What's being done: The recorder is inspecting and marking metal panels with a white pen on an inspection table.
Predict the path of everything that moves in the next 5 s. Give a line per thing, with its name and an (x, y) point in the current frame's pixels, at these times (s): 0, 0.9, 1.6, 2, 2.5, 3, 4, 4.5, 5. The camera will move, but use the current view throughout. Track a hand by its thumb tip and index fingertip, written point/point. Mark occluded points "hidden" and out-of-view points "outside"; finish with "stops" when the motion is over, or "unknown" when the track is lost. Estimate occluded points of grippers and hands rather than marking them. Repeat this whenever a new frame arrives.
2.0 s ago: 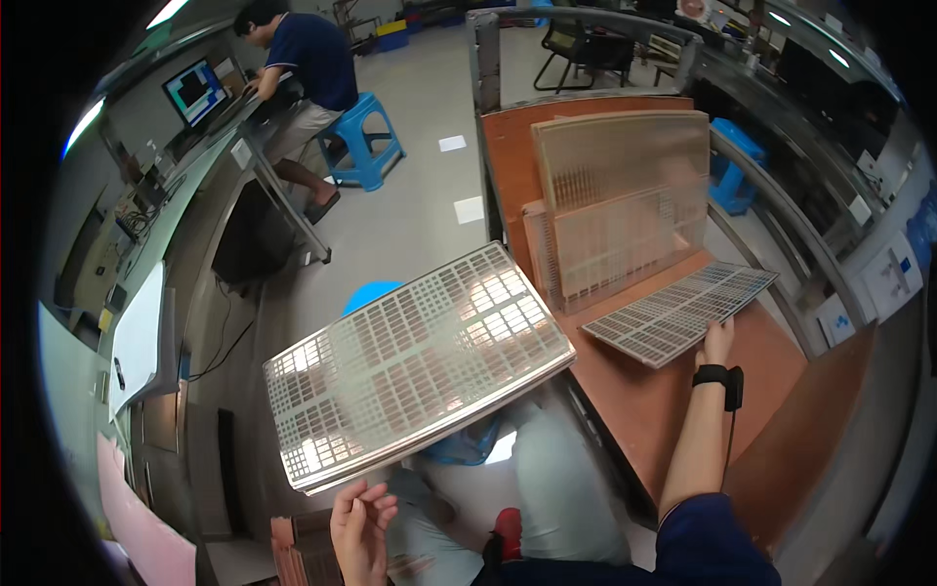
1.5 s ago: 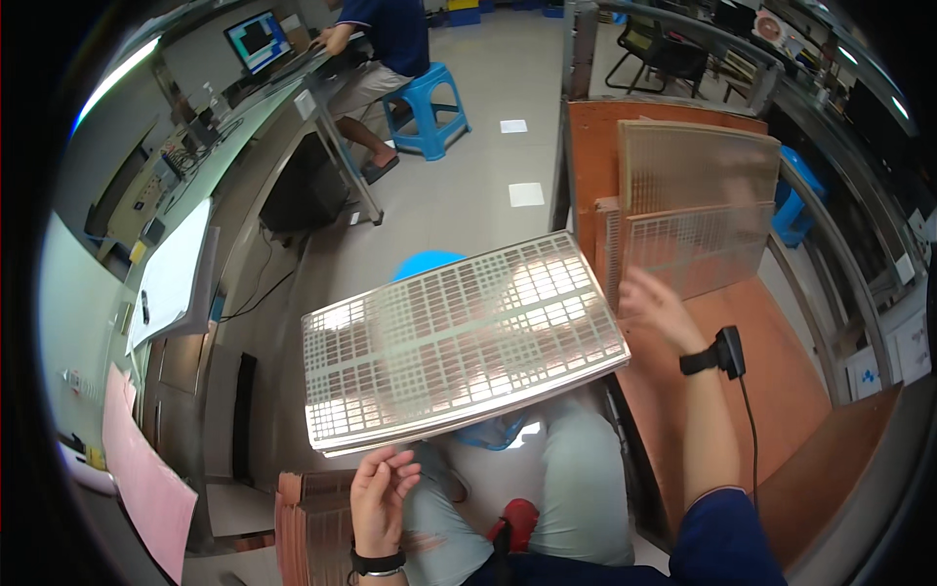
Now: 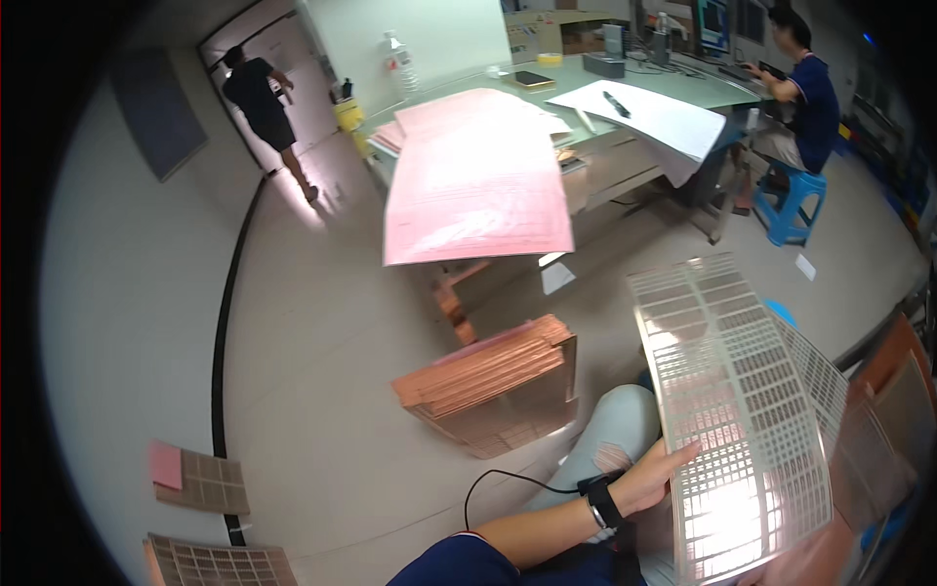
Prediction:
copper grid-patterned panel: (732, 415) (733, 427) (732, 433) (763, 393) (711, 442) (718, 440) (764, 452) (747, 448) (739, 480)
left hand: (698, 442)/(710, 431) (646, 437)/(664, 451) (632, 423)/(645, 437) (638, 439)/(661, 428) (588, 387)/(598, 394) (576, 380)/(588, 381) (575, 371)/(582, 371) (586, 367)/(596, 368) (594, 335)/(623, 323)
right hand: (803, 521)/(791, 496) (784, 481)/(785, 454) (784, 480)/(784, 454) (762, 479)/(776, 457) (819, 542)/(827, 521) (819, 549)/(822, 527) (829, 553)/(828, 537) (821, 540)/(818, 532) (842, 546)/(847, 529)

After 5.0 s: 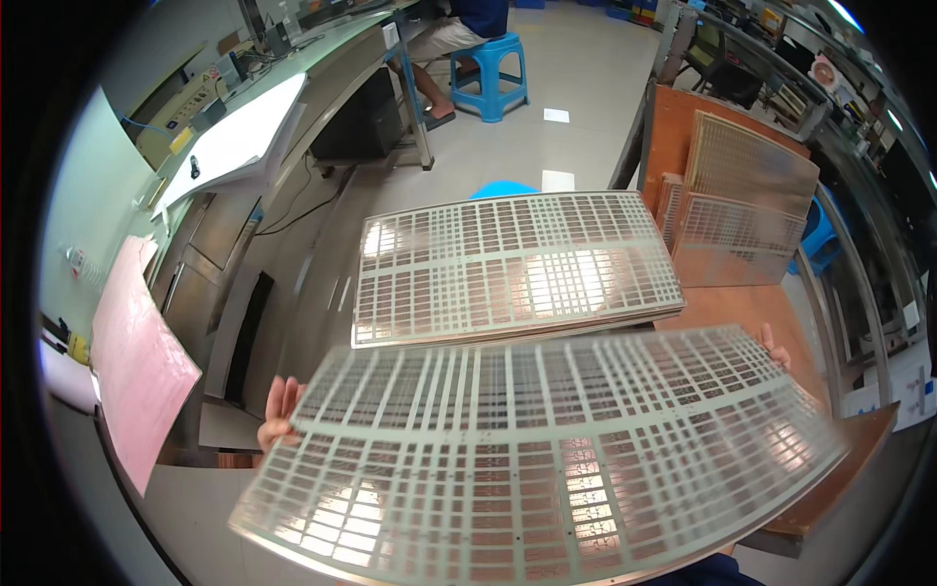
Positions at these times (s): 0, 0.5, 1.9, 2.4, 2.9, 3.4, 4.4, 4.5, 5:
copper grid-patterned panel: (539, 447) (498, 389) (513, 351) stops
left hand: (274, 424)/(288, 389) (334, 407)/(358, 378) (436, 426)/(447, 411) (418, 425)/(431, 413) (427, 412)/(430, 389) (490, 412)/(491, 393) (450, 430)/(471, 415) (427, 429)/(447, 414) (432, 449)/(446, 449)
right hand: (780, 353)/(770, 332) (725, 379)/(705, 367) (623, 398)/(619, 393) (628, 396)/(621, 381) (564, 454)/(553, 431) (444, 542)/(431, 513) (468, 553)/(472, 532) (487, 537)/(487, 521) (639, 403)/(638, 399)

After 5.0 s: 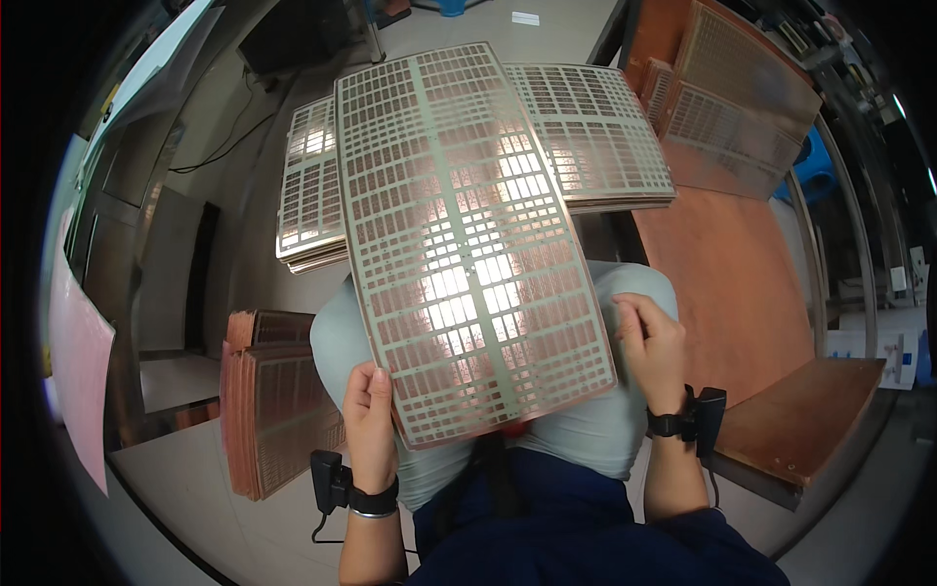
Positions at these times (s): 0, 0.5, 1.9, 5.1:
copper grid-patterned panel: (463, 242) (457, 249) (557, 144) (483, 250)
left hand: (376, 372)/(394, 370) (362, 367)/(387, 385) (244, 354)/(294, 310) (283, 322)/(289, 303)
right hand: (625, 308)/(622, 303) (597, 322)/(592, 321) (666, 260)/(647, 228) (779, 213)/(785, 194)

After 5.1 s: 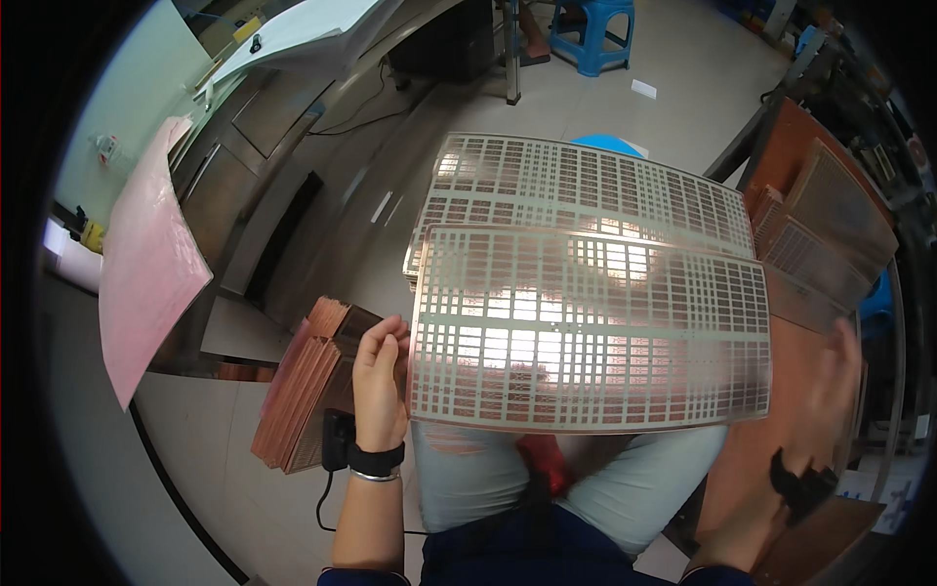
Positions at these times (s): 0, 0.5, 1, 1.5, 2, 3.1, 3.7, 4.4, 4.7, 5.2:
copper grid-patterned panel: (589, 331) (599, 329) (642, 329) (657, 328) (656, 395) (665, 359) (758, 241) (801, 356) (799, 294) (804, 271)
copper grid-patterned panel: (586, 198) (586, 198) (586, 198) (586, 198) (586, 198) (586, 198) (586, 198) (586, 198) (586, 198) (693, 203)
left hand: (387, 334)/(397, 319) (405, 332)/(412, 317) (391, 335)/(395, 320) (389, 325)/(404, 313) (397, 357)/(388, 329) (420, 368)/(433, 342) (517, 351)/(518, 303) (523, 357)/(530, 336) (499, 348)/(504, 331) (530, 372)/(540, 366)
right hand: (839, 364)/(849, 347) (785, 361)/(785, 344) (809, 373)/(807, 355) (808, 378)/(806, 358) (824, 388)/(827, 366) (793, 391)/(789, 366) (732, 412)/(704, 351) (805, 382)/(814, 372) (819, 323)/(816, 321) (734, 312)/(747, 281)

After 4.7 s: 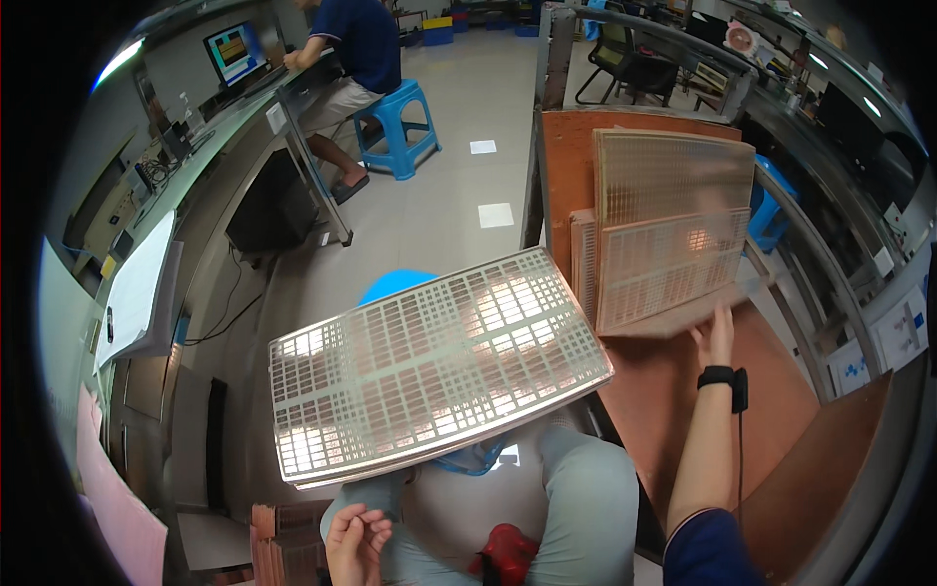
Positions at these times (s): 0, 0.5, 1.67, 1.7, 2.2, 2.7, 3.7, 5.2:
copper grid-patterned panel: (681, 286) (659, 269) stops
copper grid-patterned panel: (436, 363) (426, 368) (417, 455) (422, 449) (470, 476) (476, 474) (469, 476) (419, 499)
left hand: (359, 523)/(362, 505) (404, 527)/(412, 517) (425, 537)/(430, 510) (421, 536)/(428, 510) (419, 511)/(431, 495) (428, 562)/(447, 555) (415, 566)/(436, 560) (302, 546)/(326, 544)
right hand: (717, 301)/(717, 296) (596, 370)/(603, 324) (659, 438)/(651, 427) (659, 437)/(651, 421) (607, 480)/(601, 487) (599, 487)/(592, 494) (582, 502)/(564, 485) (691, 413)/(672, 403)

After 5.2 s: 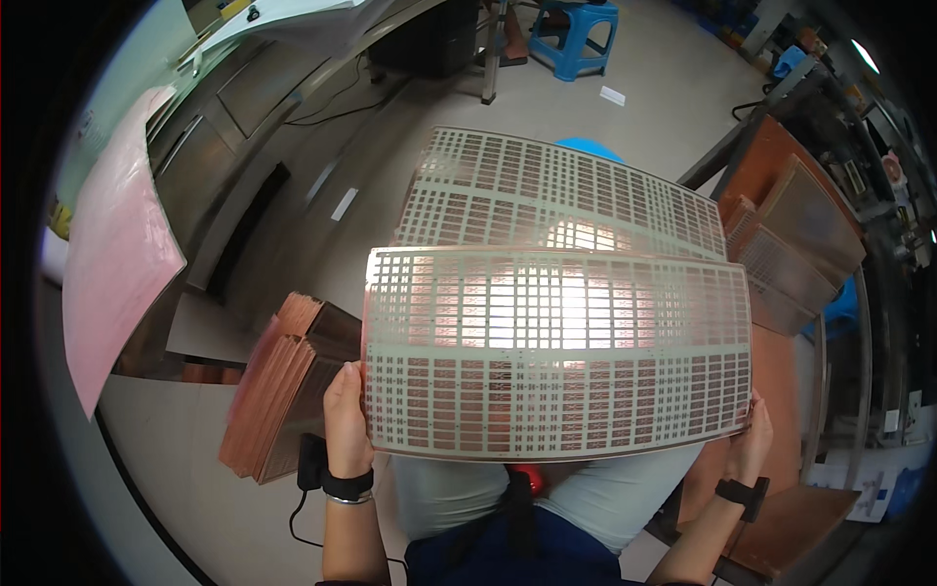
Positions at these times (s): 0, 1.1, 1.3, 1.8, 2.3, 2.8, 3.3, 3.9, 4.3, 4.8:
copper grid-patterned panel: (559, 353) (573, 358) (584, 355) (608, 349) (605, 397) (577, 341) (615, 243) (600, 305) (599, 308) (650, 308)
left hand: (346, 363)/(378, 371) (354, 358)/(366, 355) (357, 356)/(367, 355) (349, 338)/(366, 338) (289, 287)/(323, 249) (365, 311)/(407, 287) (570, 383)/(547, 329) (507, 395)/(501, 345) (499, 396)/(492, 343) (422, 364)/(496, 336)
right hand: (762, 399)/(748, 385) (755, 393)/(747, 382) (756, 397)/(747, 386) (755, 405)/(747, 391) (760, 379)/(759, 369) (755, 405)/(741, 389) (704, 406)/(699, 374) (697, 395)/(680, 384) (697, 399)/(676, 393) (710, 376)/(700, 347)

